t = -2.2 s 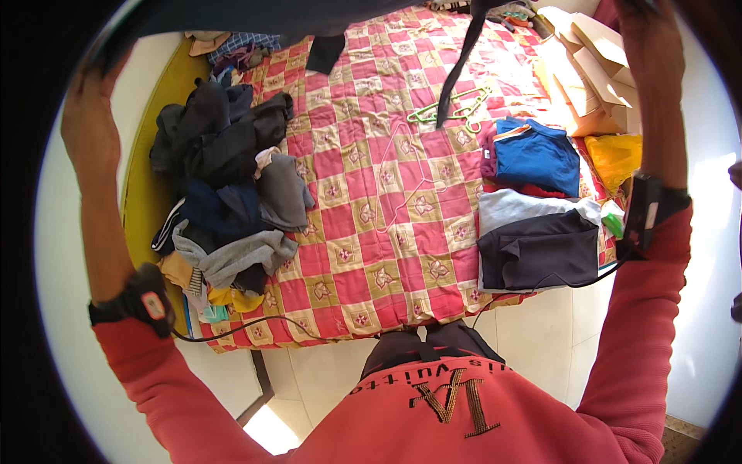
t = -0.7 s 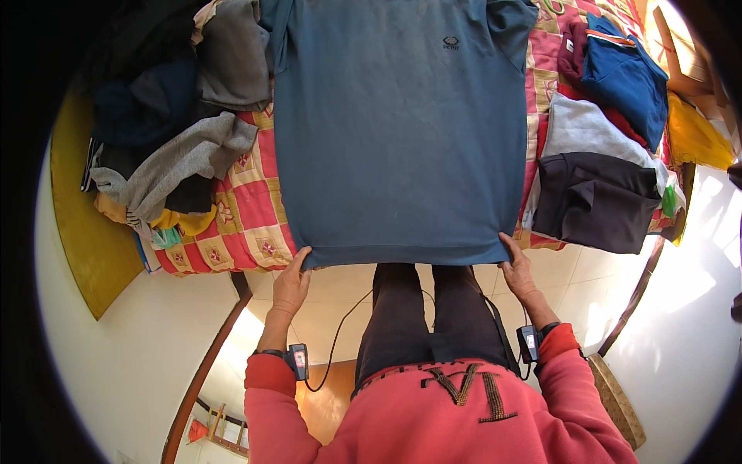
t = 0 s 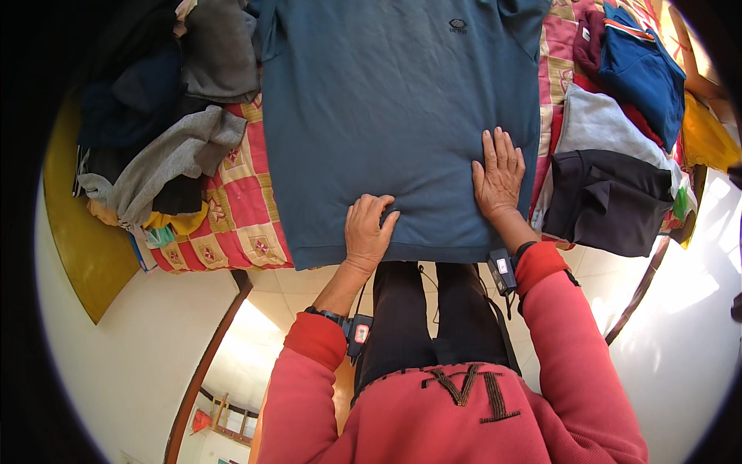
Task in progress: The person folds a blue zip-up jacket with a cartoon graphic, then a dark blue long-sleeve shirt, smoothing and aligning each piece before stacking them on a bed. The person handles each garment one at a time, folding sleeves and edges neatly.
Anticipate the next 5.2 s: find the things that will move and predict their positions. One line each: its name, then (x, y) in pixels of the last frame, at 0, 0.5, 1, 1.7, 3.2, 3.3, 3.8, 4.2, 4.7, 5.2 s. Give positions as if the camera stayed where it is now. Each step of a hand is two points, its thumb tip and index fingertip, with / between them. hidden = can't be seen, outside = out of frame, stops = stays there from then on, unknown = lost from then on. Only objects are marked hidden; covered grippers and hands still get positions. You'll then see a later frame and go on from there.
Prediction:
dark blue long-sleeve shirt: (400, 116) (400, 116) (400, 116) (400, 116) (397, 100) (390, 91) (375, 58) (376, 75) (390, 71) (404, 93)
left hand: (395, 214)/(390, 200) (395, 213)/(392, 209) (359, 310)/(350, 311) (345, 75)/(327, 45) outside outside (137, 32)/(128, 29) (100, 108)/(98, 107) (366, 34)/outside (296, 199)/(267, 181)
right hand: (474, 162)/(485, 130) (473, 167)/(485, 134) (471, 170)/(483, 137) (470, 179)/(482, 144) (474, 47)/(478, 15) (474, 47)/(478, 14) (475, 43)/(479, 13) (474, 41)/(478, 11) (473, 40)/(479, 11) (466, 38)/(476, 11)

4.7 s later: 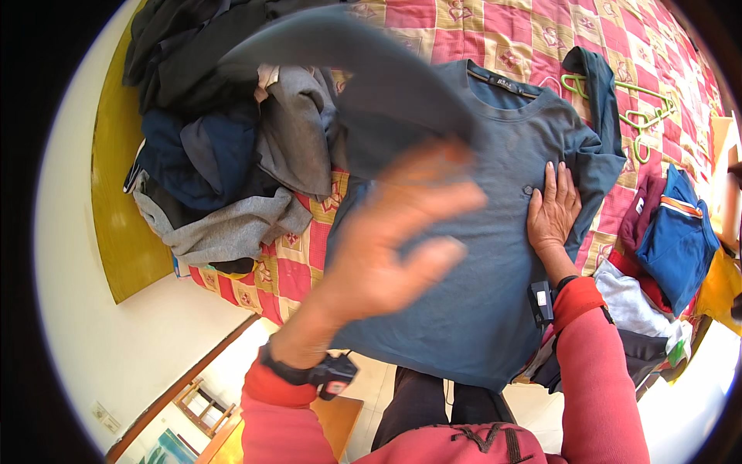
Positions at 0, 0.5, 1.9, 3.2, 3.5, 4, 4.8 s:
dark blue long-sleeve shirt: (452, 226) (459, 227) (466, 241) (465, 229) (469, 229) (463, 225) (451, 246)
left hand: (442, 253)/(458, 205) (339, 290)/(318, 267) (347, 280)/(324, 266) (410, 116)/(413, 113) (384, 113)/(387, 109) (402, 126)/(402, 113) (338, 319)/(324, 312)
right hand: (536, 191)/(551, 163) (530, 186)/(548, 159) (607, 225)/(607, 225) (570, 277)/(570, 268) (581, 294)/(573, 294) (579, 228)/(582, 228) (558, 167)/(547, 162)

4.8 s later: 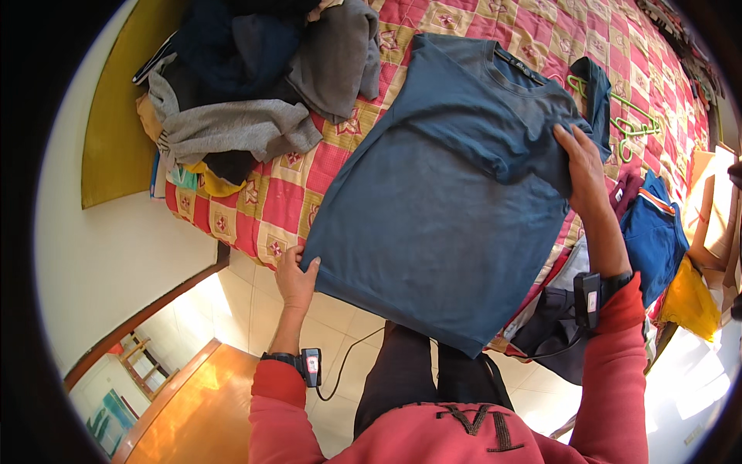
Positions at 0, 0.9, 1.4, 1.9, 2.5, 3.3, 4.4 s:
dark blue long-sleeve shirt: (446, 197) (483, 202) (485, 197) (478, 187) (484, 201) (474, 197) (469, 191)
left hand: (315, 261)/(301, 251) (379, 306)/(375, 268) (394, 259)/(387, 249) (362, 297)/(353, 286) (373, 299)/(367, 292) (354, 295)/(356, 300) (415, 138)/(425, 123)
right hand: (561, 128)/(551, 127) (679, 126)/(671, 100) (631, 151)/(620, 146) (519, 95)/(518, 79) (468, 57)/(471, 51) (457, 43)/(457, 43) (568, 174)/(580, 156)

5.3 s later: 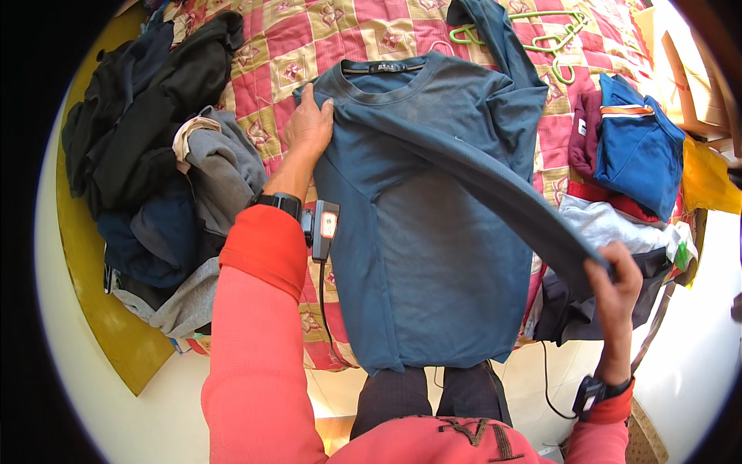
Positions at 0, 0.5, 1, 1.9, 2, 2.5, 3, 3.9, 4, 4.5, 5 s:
left hand: (330, 100)/(307, 85) (328, 96)/(295, 89) (311, 109)/(289, 98) (316, 106)/(289, 92) (316, 104)/(288, 91) (288, 124)/(272, 117) (354, 254)/(339, 242) (345, 243)/(343, 240) (335, 246)/(334, 243) (350, 387)/(348, 383) (417, 283)/(401, 254)
right hand: (588, 263)/(594, 259) (431, 364)/(419, 348) (406, 367)/(387, 345) (379, 378)/(357, 349) (381, 372)/(362, 346) (382, 344)/(366, 331) (389, 229)/(386, 187) (395, 228)/(390, 188) unknown

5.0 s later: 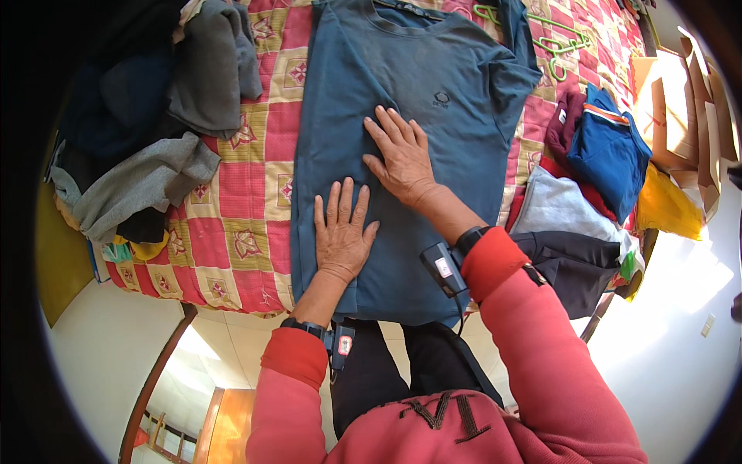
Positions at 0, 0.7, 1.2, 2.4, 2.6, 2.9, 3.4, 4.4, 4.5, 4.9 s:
dark blue long-sleeve shirt: (400, 162) (393, 167) (392, 166) (392, 152) (394, 151) (394, 148) (373, 150) (370, 168) (370, 167) (368, 161)
left hand: (374, 223)/(366, 185) (366, 217)/(360, 182) (428, 277)/(431, 268) (418, 285)/(417, 277) (418, 286)/(418, 274) (419, 289)/(420, 280) (403, 294)/(402, 286) (406, 287)/(412, 289) (413, 293)/(415, 289) (407, 298)/(405, 292)
right hand: (369, 154)/(370, 119) (461, 257)/(489, 229) (449, 290)/(462, 255) (527, 92)/(518, 67) (529, 89)/(530, 78) (523, 64)/(526, 49) (425, 48)/(413, 27) (415, 338)/(416, 310) (414, 344)/(412, 317) (409, 333)/(403, 315)

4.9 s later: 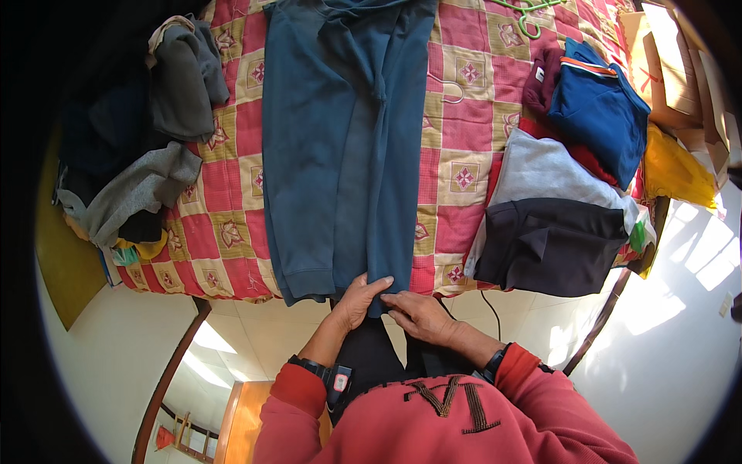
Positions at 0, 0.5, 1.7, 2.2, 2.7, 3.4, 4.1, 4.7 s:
dark blue long-sleeve shirt: (344, 145) (345, 143) (351, 120) (347, 117) (350, 115) (344, 128) (358, 146) (357, 139)
left hand: (390, 277)/(391, 272) (367, 261)/(360, 266) (415, 31)/outside (305, 7)/(305, 1) (345, 11)/outside (157, 85)/(168, 65) (140, 171)/(138, 166) (171, 128)/(186, 143)
right hand: (393, 314)/(385, 295) (420, 112)/(413, 94) (408, 99)/(417, 64) (416, 98)/(423, 63) (415, 97)/(423, 63) (418, 96)/(425, 63) (419, 90)/(426, 59) (417, 46)/(415, 40)

